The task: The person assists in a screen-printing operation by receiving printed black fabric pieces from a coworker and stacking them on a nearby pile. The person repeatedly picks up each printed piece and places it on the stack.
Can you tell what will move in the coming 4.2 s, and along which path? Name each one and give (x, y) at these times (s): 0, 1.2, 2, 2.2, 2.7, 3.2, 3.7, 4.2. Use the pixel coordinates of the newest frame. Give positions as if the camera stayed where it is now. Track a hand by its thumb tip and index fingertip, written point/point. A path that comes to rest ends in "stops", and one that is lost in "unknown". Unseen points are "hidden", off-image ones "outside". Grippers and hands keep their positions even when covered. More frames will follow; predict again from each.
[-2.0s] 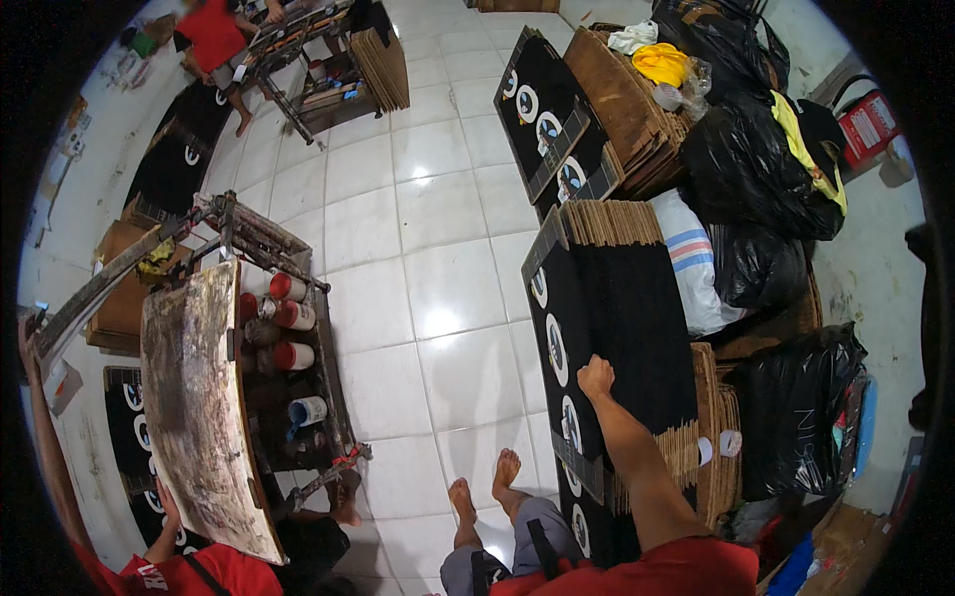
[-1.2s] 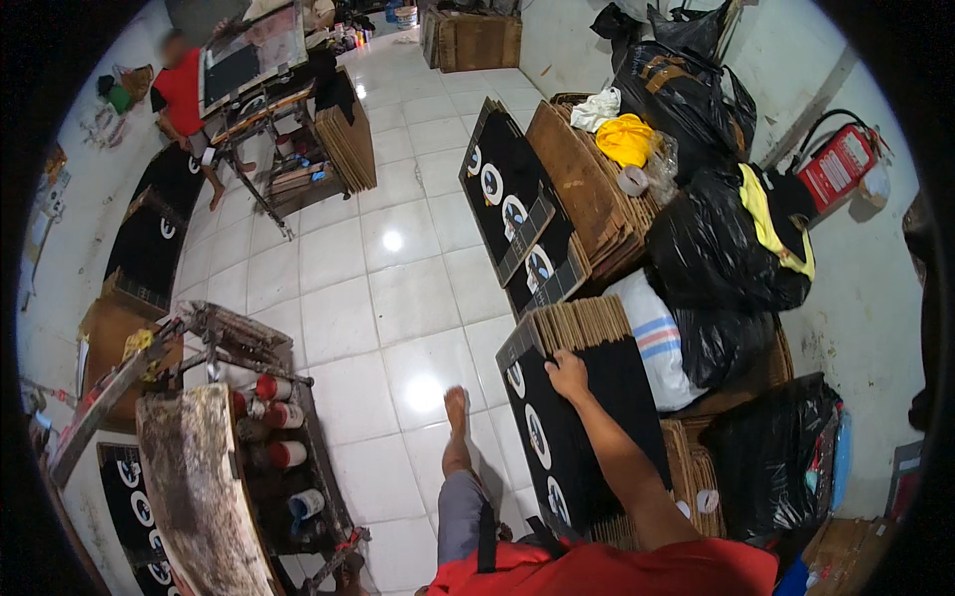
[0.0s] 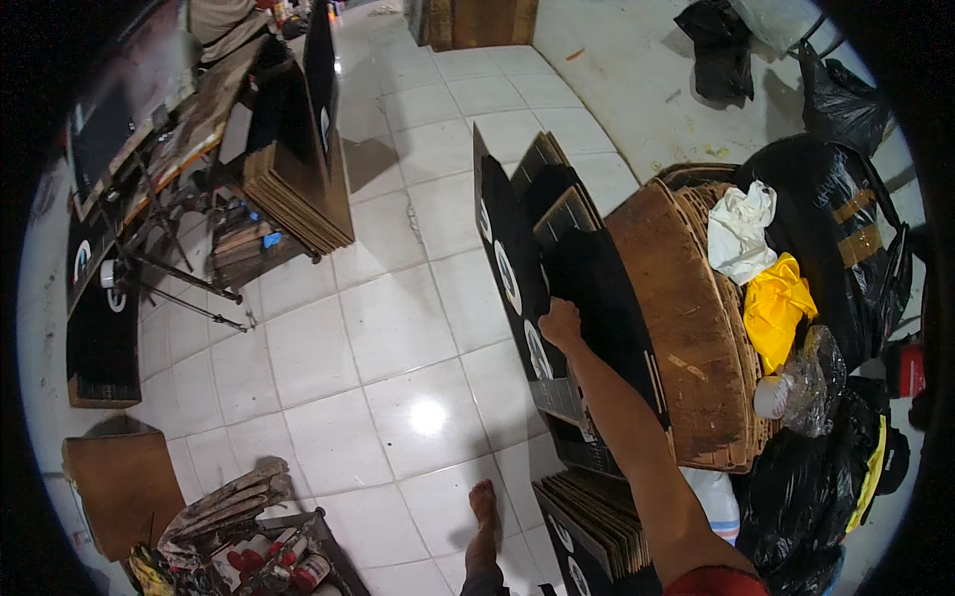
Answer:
board with black cat-print fabric: (518, 283) outside outside outside hidden hidden hidden hidden
bunch of boards with black printed fabric: (597, 298) (597, 298) (597, 298) (597, 298) (597, 298) (597, 298) (597, 298) (526, 318)

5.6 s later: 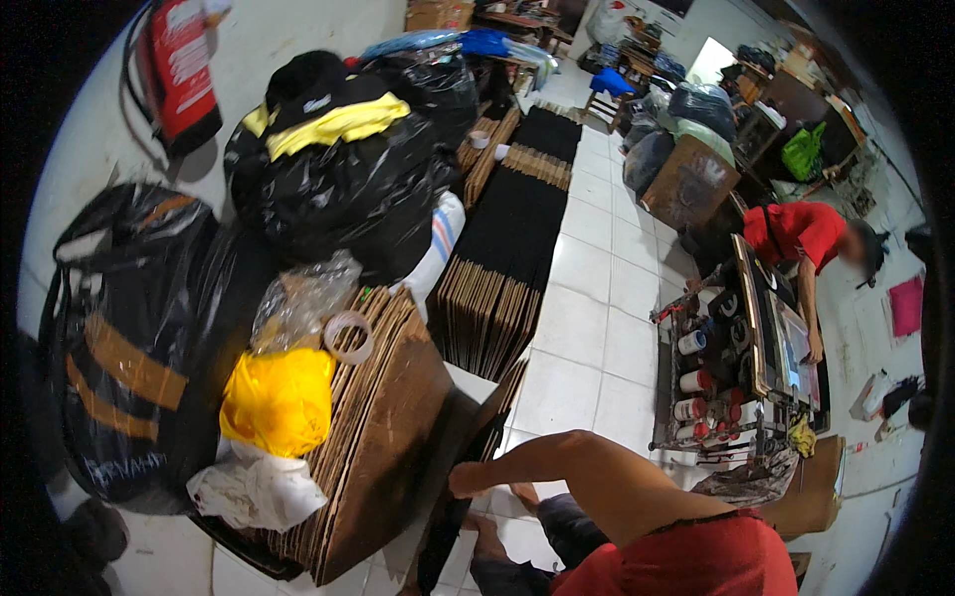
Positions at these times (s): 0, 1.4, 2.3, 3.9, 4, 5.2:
bunch of boards with black printed fabric: (469, 474) (697, 210) (685, 147) (655, 141) (656, 142) hidden
left hand: outside/(418, 595) (657, 250)/(648, 245) (663, 140)/(662, 141) (645, 124)/(652, 123) (642, 123)/(648, 122) (730, 226)/(728, 226)
right hand: (470, 488)/(469, 486) (683, 232)/(676, 227) (710, 175)/(710, 175) (655, 141)/(664, 144) (649, 140)/(658, 145) (658, 219)/(655, 229)

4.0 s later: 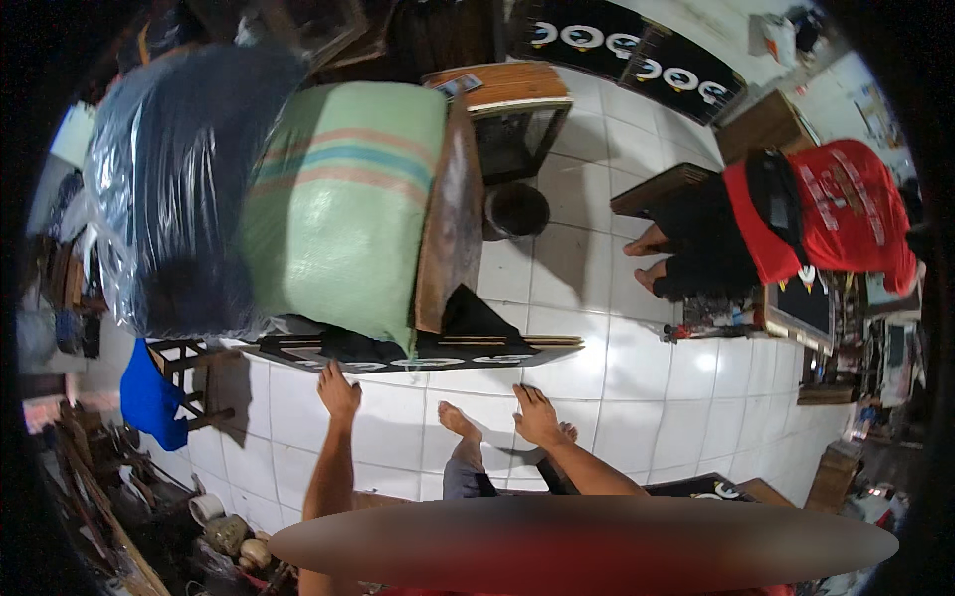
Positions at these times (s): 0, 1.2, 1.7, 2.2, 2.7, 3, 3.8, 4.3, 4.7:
board with black cat-print fabric: (806, 302) (836, 305) (860, 318) (879, 304) (893, 231) (888, 193) (899, 188) (894, 196) (867, 181)
left hand: (359, 390)/(337, 365) (748, 306)/(743, 305) (784, 324)/(781, 324) (812, 225)/(806, 217) (861, 193)/(857, 185) (882, 175)/(873, 169) (902, 183)/(896, 181) (908, 197)/(901, 194) (845, 202)/(850, 202)
right hand: (521, 420)/(523, 391) (750, 440)/(749, 437) (816, 341)/(814, 337) (834, 361)/(834, 359) (829, 305)/(831, 304) (818, 248)/(828, 257) (817, 217)/(823, 232) (795, 180)/(795, 200) (838, 195)/(848, 207)

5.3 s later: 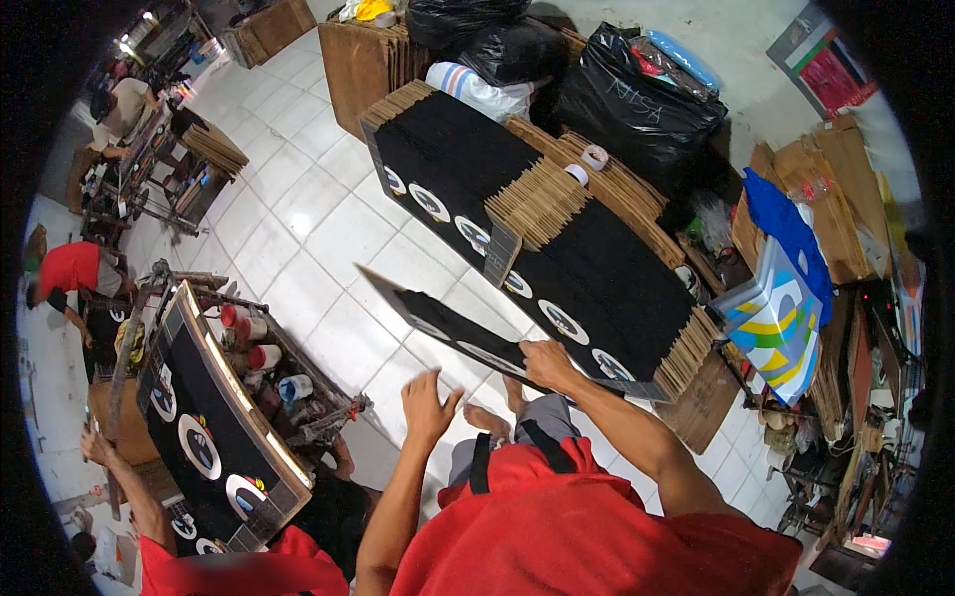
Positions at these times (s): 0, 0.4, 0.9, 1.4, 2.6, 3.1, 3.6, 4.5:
board with black cat-print fabric: (485, 346) (546, 316) (554, 309) (562, 299) (562, 302) (562, 302) hidden hidden
left hand: (461, 395)/(438, 375) (454, 483)/(436, 480) (505, 483)/(490, 486) (500, 477)/(486, 480) (487, 471)/(477, 476) (441, 472)/(444, 478) (416, 420)/(421, 424) (306, 492)/(316, 491)
right hand: (529, 363)/(529, 355) (578, 355)/(579, 349) (595, 343)/(594, 338) (602, 326)/(602, 325) (605, 308)/(610, 301) (579, 329)/(583, 325) (505, 239)/(513, 244) (223, 366)/(226, 372)

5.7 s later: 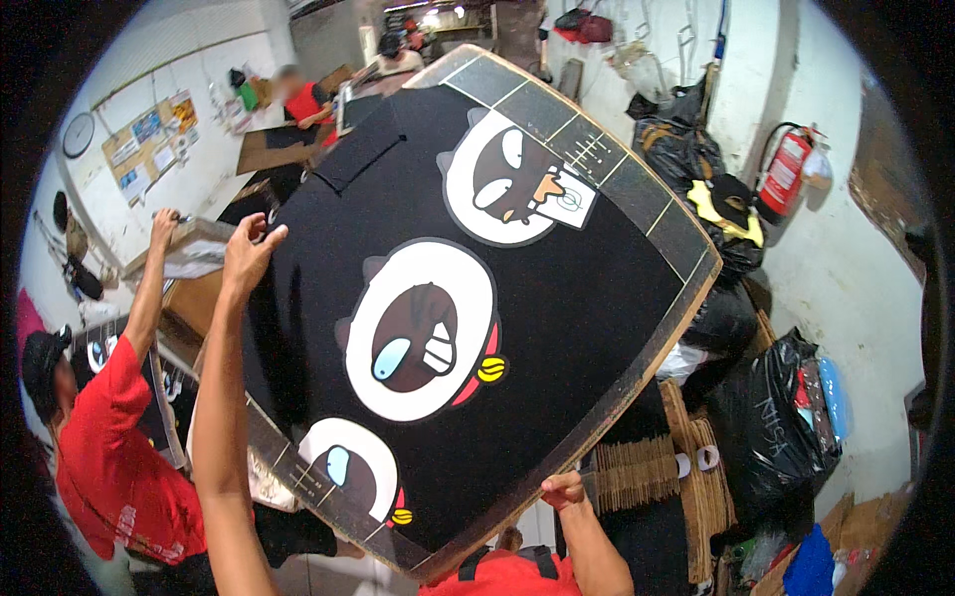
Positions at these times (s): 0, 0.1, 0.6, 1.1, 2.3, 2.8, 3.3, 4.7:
board with black cat-print fabric: (460, 325) (447, 324) (454, 287) (467, 271) (466, 389) (499, 379) (510, 375) (518, 372)
left hand: (281, 230)/(262, 220) (274, 214)/(260, 214) (303, 178)/(294, 200) (352, 173)/(333, 188) (353, 500)/(346, 497) (396, 533)/(394, 532) (388, 536)/(387, 538) (399, 508)/(398, 511)
right hand: (547, 483)/(544, 476) (537, 498)/(530, 498) (506, 468)/(495, 465) (481, 473)/(476, 462) (481, 392)/(488, 391) (516, 381)/(523, 379) (525, 380)/(530, 379) (502, 377)/(512, 371)

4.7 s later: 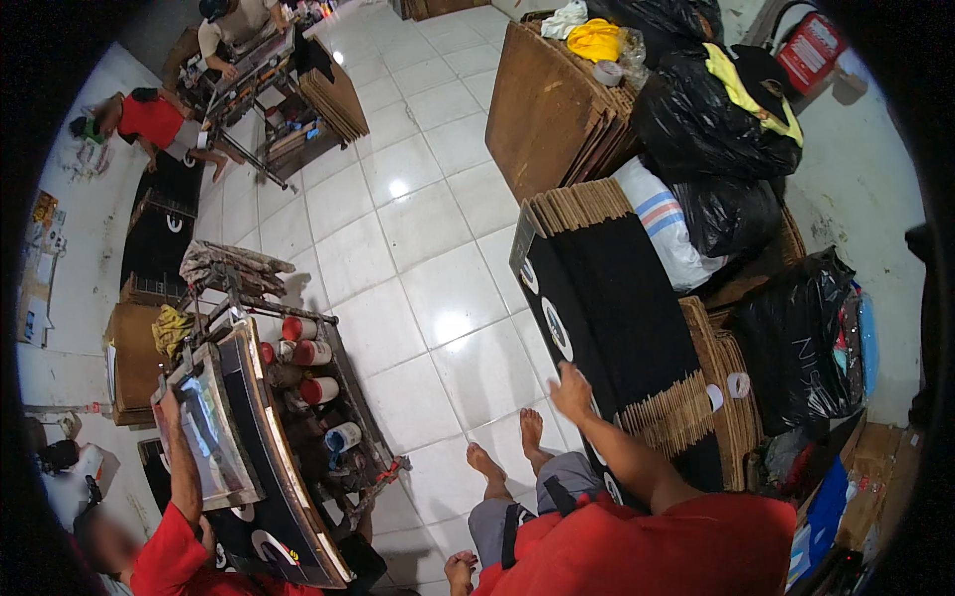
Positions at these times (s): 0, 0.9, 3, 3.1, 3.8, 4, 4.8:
left hand: (467, 553)/(467, 553) (400, 538)/(403, 541) (401, 566)/(402, 569) (402, 566)/(403, 569) (441, 568)/(442, 571) (448, 566)/(450, 568) (463, 560)/(465, 562)
right hand: (551, 381)/(563, 366) (562, 510)/(566, 507) (545, 457)/(543, 455) (542, 456)/(540, 454) (568, 460)/(565, 459) (570, 458)/(567, 458) (581, 444)/(581, 441)

